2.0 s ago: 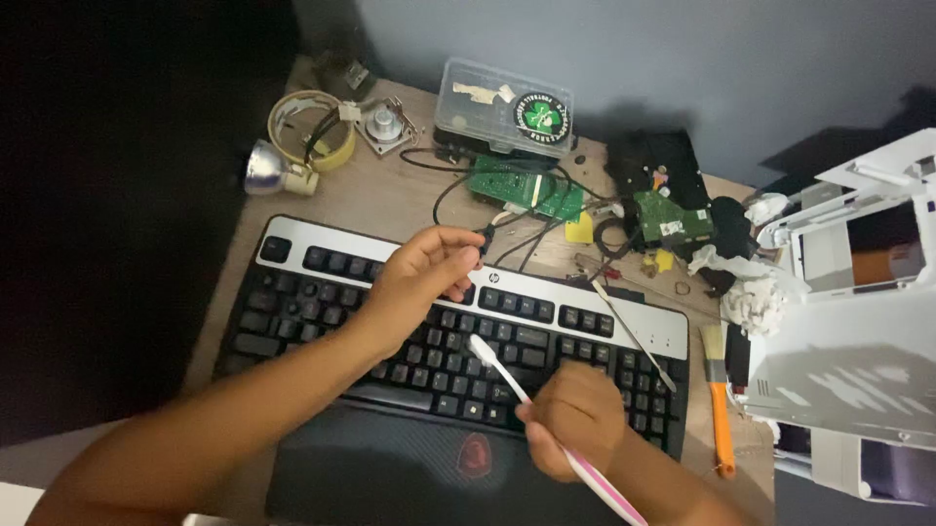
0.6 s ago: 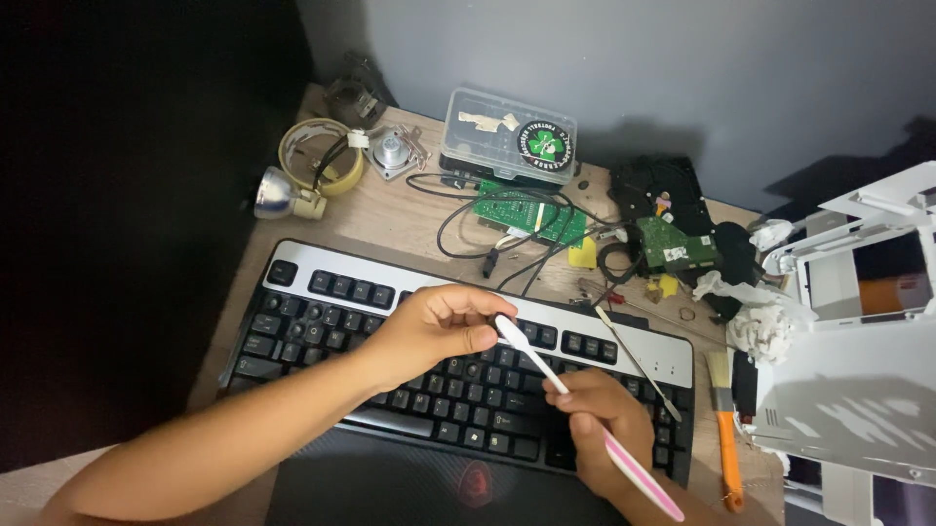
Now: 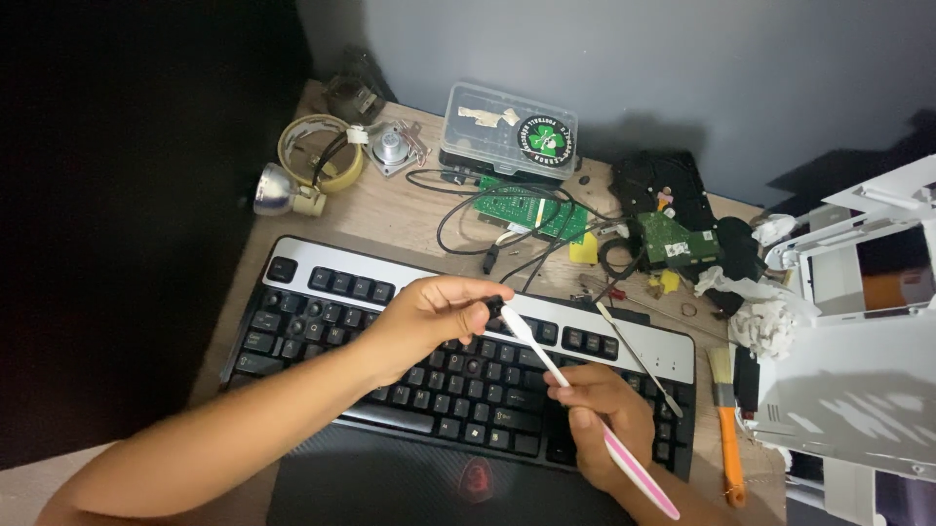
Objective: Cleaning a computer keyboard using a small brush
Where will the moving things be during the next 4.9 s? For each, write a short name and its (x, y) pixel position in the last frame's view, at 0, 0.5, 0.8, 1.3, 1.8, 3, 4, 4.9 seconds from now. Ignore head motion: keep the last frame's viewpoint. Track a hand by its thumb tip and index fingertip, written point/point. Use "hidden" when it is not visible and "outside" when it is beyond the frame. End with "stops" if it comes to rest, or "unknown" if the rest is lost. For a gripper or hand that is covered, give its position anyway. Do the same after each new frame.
pink and white toothbrush: (591, 413) (591, 418) (587, 418) (581, 413) (562, 383) (535, 371) (547, 367) (542, 367)
black keycap: (493, 307) (497, 321) (494, 319) (477, 276) (482, 287) (473, 281) (483, 273) (475, 273)
left hand: (488, 312)/(509, 296) (493, 332)/(516, 313) (491, 328)/(513, 309) (470, 280)/(494, 267) (472, 285)/(472, 285) (470, 293)/(466, 283) (469, 281)/(487, 262) (463, 277)/(485, 257)
right hand: (581, 409)/(561, 397) (579, 411)/(558, 401) (576, 413)/(555, 401) (568, 407)/(546, 393) (563, 390)/(549, 366) (540, 384)/(518, 364) (549, 376)/(536, 343) (544, 379)/(539, 331)

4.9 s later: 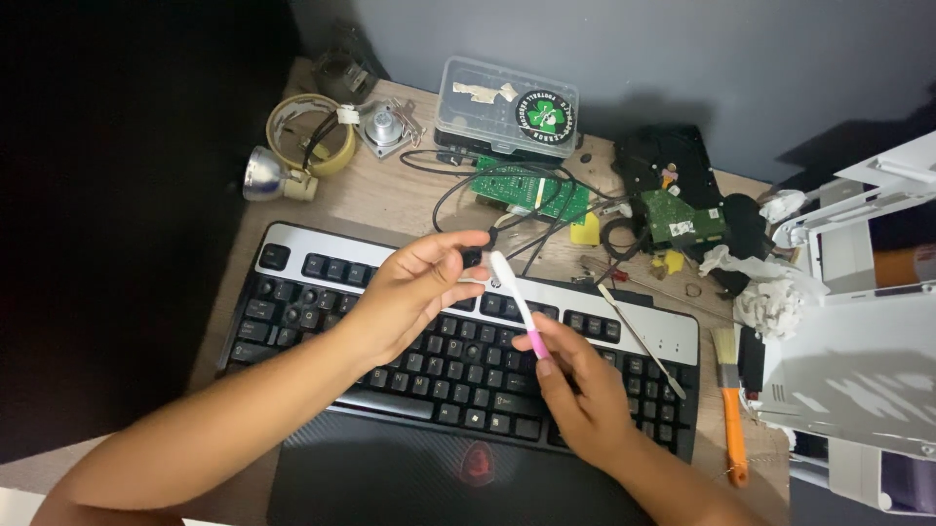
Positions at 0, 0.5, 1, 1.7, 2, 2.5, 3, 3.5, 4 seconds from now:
left hand: (459, 261)/(482, 240) (466, 269)/(484, 242) (457, 259)/(470, 253) (473, 281)/(488, 252) (465, 266)/(477, 248) (477, 286)/(482, 255) (478, 286)/(489, 255) (473, 282)/(482, 262) (467, 270)/(481, 245)
right hand: (543, 364)/(538, 315) (541, 366)/(535, 319) (539, 368)/(532, 322) (540, 370)/(533, 324) (536, 369)/(528, 325) (542, 362)/(534, 316) (543, 368)/(537, 321) (542, 365)/(535, 321) (536, 370)/(522, 326)

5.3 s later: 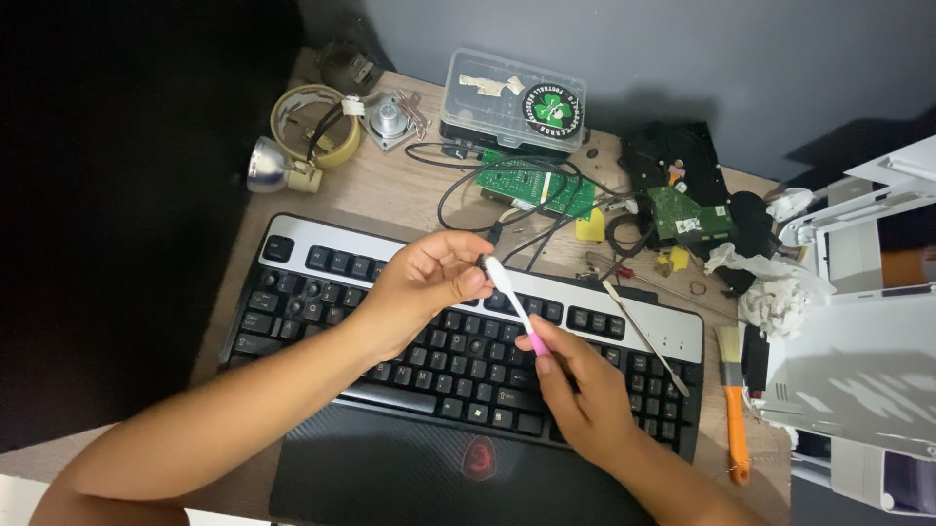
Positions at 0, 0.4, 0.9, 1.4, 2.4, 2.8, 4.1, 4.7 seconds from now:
pink and white toothbrush: (541, 351) (545, 349) (535, 358) (535, 359) (546, 353) (545, 351) (539, 354) (472, 355)
left hand: (481, 279)/(490, 255) (478, 276)/(492, 245) (476, 271)/(487, 257) (475, 273)/(482, 257) (486, 285)/(496, 250) (484, 286)/(497, 246) (478, 280)/(488, 256) (424, 288)/(435, 255)
right hand: (544, 365)/(539, 319) (548, 360)/(540, 314) (539, 371)/(530, 326) (539, 369)/(527, 327) (547, 365)/(538, 324) (549, 363)/(541, 320) (541, 366)/(533, 322) (474, 370)/(458, 345)

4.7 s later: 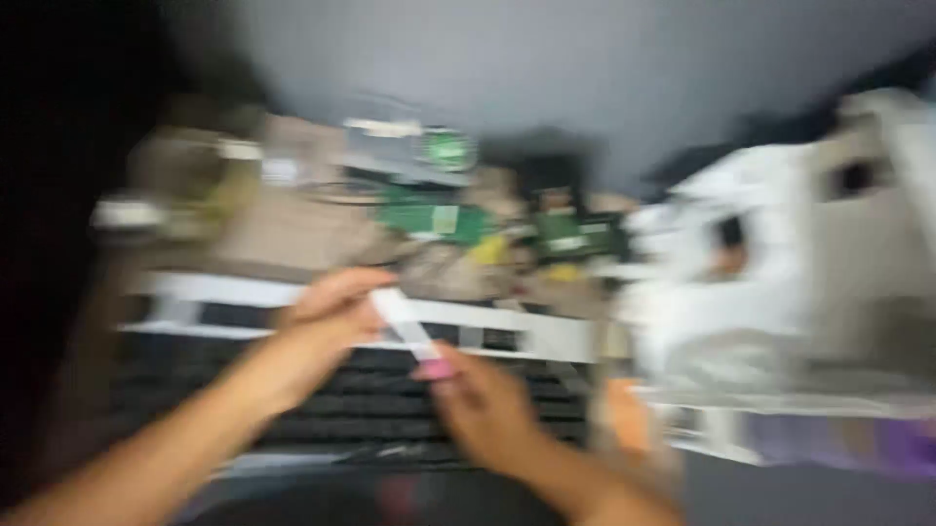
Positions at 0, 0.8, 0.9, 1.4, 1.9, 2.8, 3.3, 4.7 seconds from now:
pink and white toothbrush: (437, 370) outside (612, 504) (505, 332) (486, 278) (550, 304) (544, 347) (574, 346)
black keycap: hidden hidden hidden hidden (432, 202) (441, 261) (457, 296) (461, 407)
left hand: (381, 314)/(390, 281) (555, 462)/(562, 436) (552, 451)/(550, 421) (443, 266)/(453, 247) (437, 204)/(451, 191) (430, 261)/(448, 249) (453, 307)/(464, 286) (454, 423)/(464, 388)
right hand: (440, 384)/(424, 362) outside/(591, 512) (622, 520)/(600, 481) (523, 347)/(508, 310) (486, 296)/(480, 256) (542, 315)/(548, 282) (550, 360)/(534, 331) (561, 384)/(549, 358)

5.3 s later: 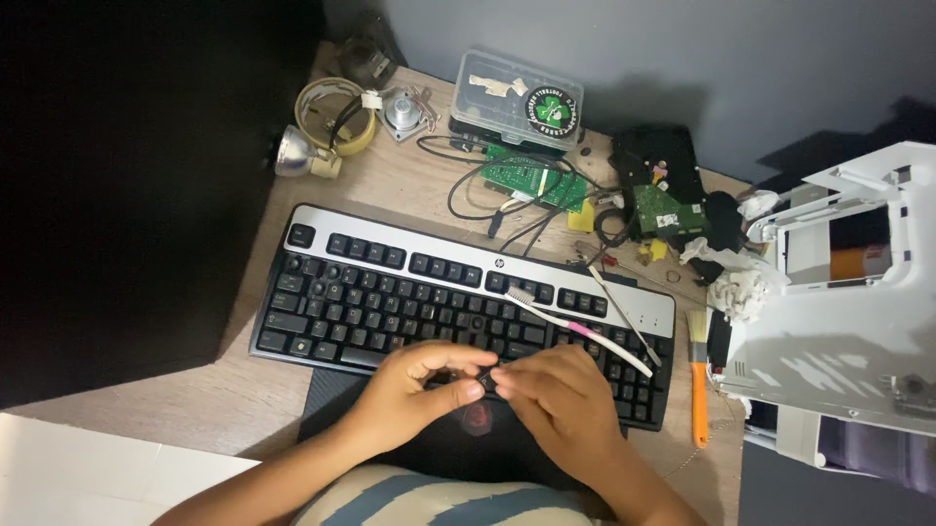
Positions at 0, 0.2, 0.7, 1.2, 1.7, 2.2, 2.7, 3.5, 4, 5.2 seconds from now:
black keycap: (486, 378) (484, 385) (488, 323) (480, 320) (482, 324) hidden hidden hidden hidden hidden
thin metal pry tool: (624, 314) (624, 314) (624, 314) (624, 314) (624, 314) (624, 314) (624, 314) (611, 310) (503, 348) (497, 362)
left hand: (478, 390)/(492, 359) (476, 396)/(489, 347) (422, 346)/(425, 309) (423, 343)/(429, 315) (424, 342)/(430, 316) (425, 344)/(430, 318) (421, 349)/(431, 324) (465, 398)/(465, 347) (461, 395)/(464, 344) (456, 354)/(472, 307)
right hand: (504, 385)/(495, 376) (496, 397)/(488, 377) (490, 335)/(494, 317) (482, 332)/(489, 319) (483, 344)/(481, 331) (474, 334)/(489, 332) (526, 328)/(523, 328) (619, 321)/(603, 295) (526, 370)/(502, 345) (517, 401)/(499, 355)

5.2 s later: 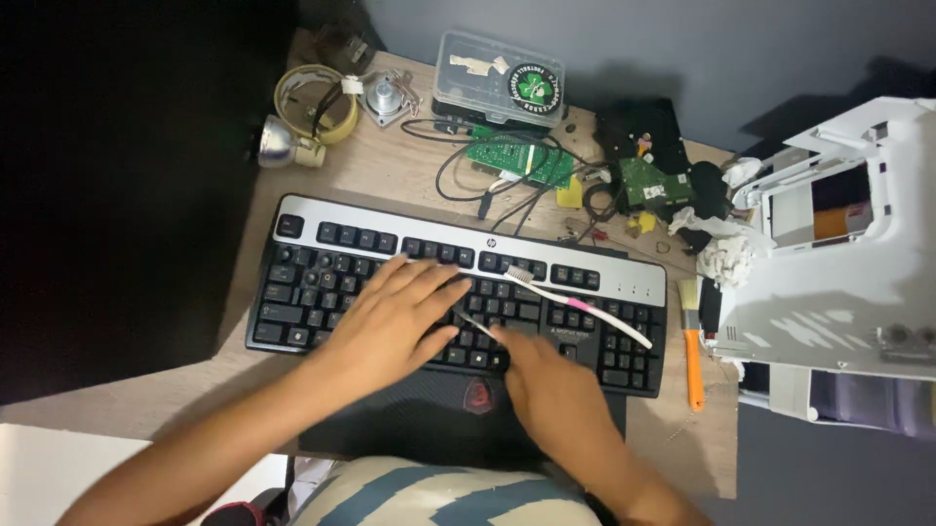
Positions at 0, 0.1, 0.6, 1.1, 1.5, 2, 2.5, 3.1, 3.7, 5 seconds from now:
thin metal pry tool: (494, 336) (506, 337) (495, 320) (515, 319) (490, 317) (480, 313) (497, 302) (492, 301) (487, 300) (484, 302)
left hand: (454, 330)/(466, 284) (465, 334)/(482, 274) (465, 320)/(486, 289) (462, 317)/(482, 284) (458, 319)/(482, 281) (457, 320)/(479, 289) (456, 318)/(468, 283) (454, 306)/(460, 287) (469, 313)/(474, 287) (470, 310)/(475, 290)
right hand: (516, 374)/(496, 330) (515, 359)/(500, 325) (496, 320)/(504, 324) (521, 328)/(513, 313) (516, 339)/(495, 315) (499, 316)/(505, 322) (508, 297)/(525, 318) (490, 305)/(509, 327) (488, 297)/(513, 310) (488, 287)/(513, 308)

